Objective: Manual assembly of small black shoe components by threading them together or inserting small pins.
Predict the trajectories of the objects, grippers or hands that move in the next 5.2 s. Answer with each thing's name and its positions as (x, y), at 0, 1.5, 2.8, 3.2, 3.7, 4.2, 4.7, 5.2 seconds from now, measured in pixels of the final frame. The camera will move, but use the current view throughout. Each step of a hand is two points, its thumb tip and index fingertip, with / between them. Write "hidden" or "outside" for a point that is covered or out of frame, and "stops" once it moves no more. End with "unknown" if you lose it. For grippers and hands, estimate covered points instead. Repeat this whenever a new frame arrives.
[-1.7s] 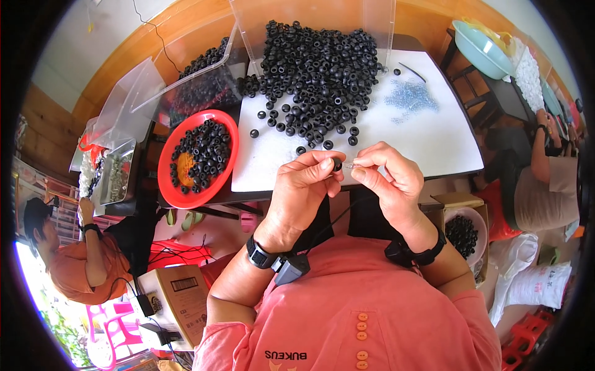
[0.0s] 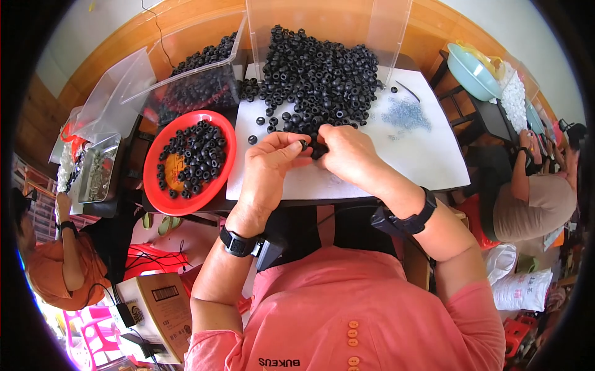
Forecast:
black round cord-lock shell: (303, 145) (323, 159) (327, 169) (324, 167) (314, 151) (319, 156) (328, 165) (328, 170)
small black plunger insert: hidden (361, 150) (346, 159) (343, 168) (300, 206) (318, 180) (335, 154) (332, 163)
left hand: (297, 141)/(305, 136) (319, 162)/(323, 151) (321, 170)/(327, 164) (321, 169)/(325, 163) (305, 153)/(312, 146) (312, 159)/(317, 152) (321, 166)/(327, 157) (324, 171)/(329, 164)
right hand: (330, 150)/(326, 146) (377, 146)/(375, 143) (350, 162)/(346, 156) (348, 170)/(341, 165) (307, 206)/(308, 199) (306, 207)/(310, 198) (340, 155)/(340, 152) (335, 164)/(332, 162)

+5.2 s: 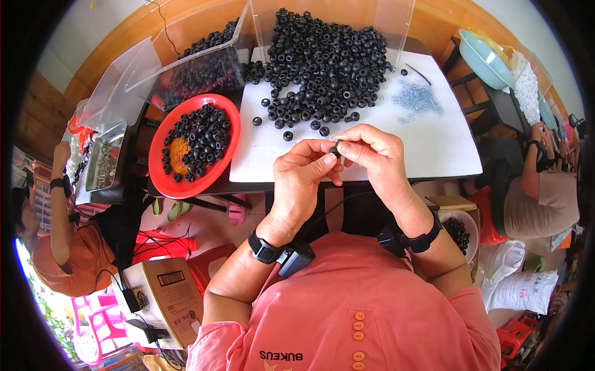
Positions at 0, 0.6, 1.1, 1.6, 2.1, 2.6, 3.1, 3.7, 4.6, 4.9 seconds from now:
black round cord-lock shell: (335, 152) (337, 154) (336, 156) (335, 159) (344, 161) (348, 166) (354, 163) (352, 163) (347, 156) (348, 154)
small black plunger insert: (338, 145) (342, 150) (341, 150) (337, 157) (345, 160) (349, 164) hidden hidden hidden hidden
left hand: (330, 152)/(336, 146) (333, 156)/(335, 148) (334, 158)/(335, 152) (330, 157)/(335, 151) (341, 161)/(345, 163) (344, 174)/(345, 173) (340, 181)/(351, 166) (345, 173)/(349, 162) (340, 160)/(343, 155) (342, 160)/(344, 156)
right hand: (341, 145)/(339, 144) (350, 156)/(348, 148) (349, 157)/(347, 150) (343, 170)/(344, 156) (345, 166)/(353, 159) (347, 173)/(357, 163) (357, 168)/(359, 166) (364, 162)/(360, 163) (358, 158)/(355, 160) (359, 158)/(357, 161)

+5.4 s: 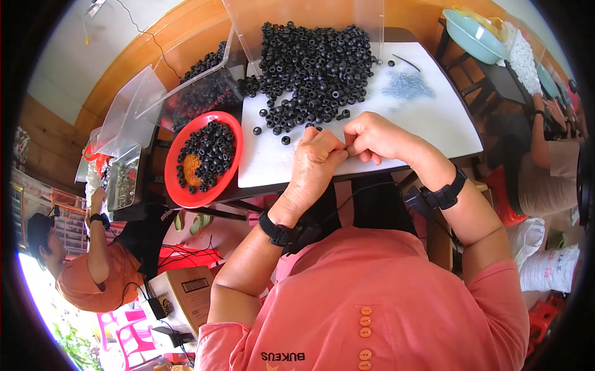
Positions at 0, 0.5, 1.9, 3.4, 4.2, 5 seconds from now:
left hand: (343, 155)/(339, 153) (341, 149)/(341, 146) (242, 151)/(237, 144) (319, 153)/(318, 142) (386, 154)/(395, 137) (368, 154)/(372, 135)
right hand: (354, 151)/(355, 152) (353, 148)/(353, 150) (367, 142)/(366, 141) (374, 152)/(383, 118) (442, 134)/(441, 129) (411, 131)/(412, 127)

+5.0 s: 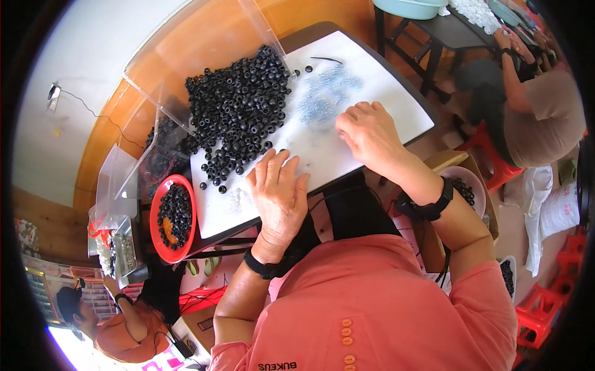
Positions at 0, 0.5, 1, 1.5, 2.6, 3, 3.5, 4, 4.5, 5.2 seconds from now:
black round cord-lock shell: hidden hidden hidden (270, 177) (272, 187) (272, 188) (259, 186) (255, 185) (255, 184) (246, 185)
left hand: (302, 178)/(297, 159) (287, 171)/(289, 153) (269, 146)/(268, 138) (267, 177)/(266, 171) (270, 191)/(271, 178) (272, 194)/(272, 185) (257, 190)/(260, 178) (253, 189)/(256, 178) (252, 189)/(254, 176) (239, 188)/(246, 177)
right hand: (345, 135)/(344, 131) (341, 129)/(341, 127) (298, 147)/(301, 145) (301, 149)/(301, 144) (273, 181)/(270, 177) (272, 187)/(269, 184) (278, 147)/(275, 146) (290, 161)/(285, 159) (285, 167)/(287, 164) (264, 174)/(269, 171)

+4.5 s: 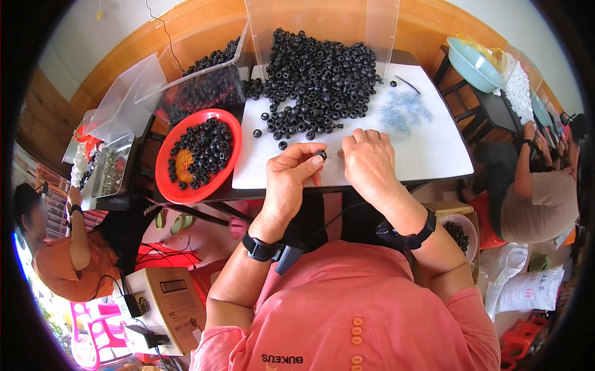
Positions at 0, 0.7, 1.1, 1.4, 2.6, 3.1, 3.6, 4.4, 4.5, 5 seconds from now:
small black plunger insert: hidden hidden (322, 144) (323, 151) (323, 161) (331, 162) (325, 164) hidden hidden hidden
black round cord-lock shell: (375, 134) (375, 134) (375, 134) (375, 134) (375, 134) (375, 134) (375, 134) (375, 134) (373, 132) (348, 153)
left hand: (318, 158)/(323, 147) (309, 151)/(317, 144) (315, 153)/(321, 148) (317, 156)/(322, 152) (318, 160)/(320, 155) (326, 161)/(332, 165) (320, 167)/(324, 171) (365, 140)/(366, 132) (367, 141)/(368, 131) (341, 158)/(339, 152)
right hand: (349, 153)/(352, 151) (336, 150)/(343, 149) (326, 145)/(330, 143) (326, 150)/(328, 150) (324, 171)/(332, 164) (330, 168)/(337, 159) (335, 175)/(340, 162) (404, 143)/(410, 144) (407, 145)/(413, 147) (395, 137)/(399, 139)

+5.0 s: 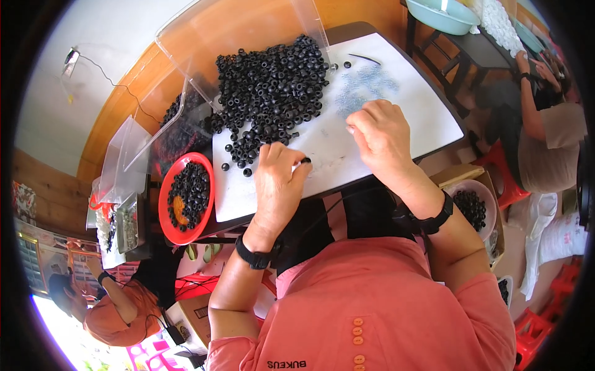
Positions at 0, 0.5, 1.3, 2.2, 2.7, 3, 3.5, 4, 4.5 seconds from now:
black round cord-lock shell: (306, 161) (308, 171) (291, 174) (271, 174) (271, 175) (271, 173) (255, 162) (267, 166) (278, 170)
small black plunger insert: (295, 134) (295, 134) (295, 134) (295, 134) (307, 132) (292, 162) (267, 203) (273, 181) (279, 158)
left hand: (306, 166)/(302, 161) (309, 174)/(307, 170) (294, 176)/(294, 170) (276, 176)/(278, 166) (278, 178)/(278, 166) (275, 177)/(276, 164) (253, 164)/(258, 153) (261, 166)/(270, 156) (277, 171)/(282, 161)
right hand: (354, 127)/(357, 129) (336, 130)/(333, 128) (296, 189)/(296, 181) (313, 135)/(313, 131) (314, 133)/(314, 128) (301, 163)/(300, 155) (278, 199)/(273, 196) (279, 202)/(273, 199) (287, 156)/(290, 154)

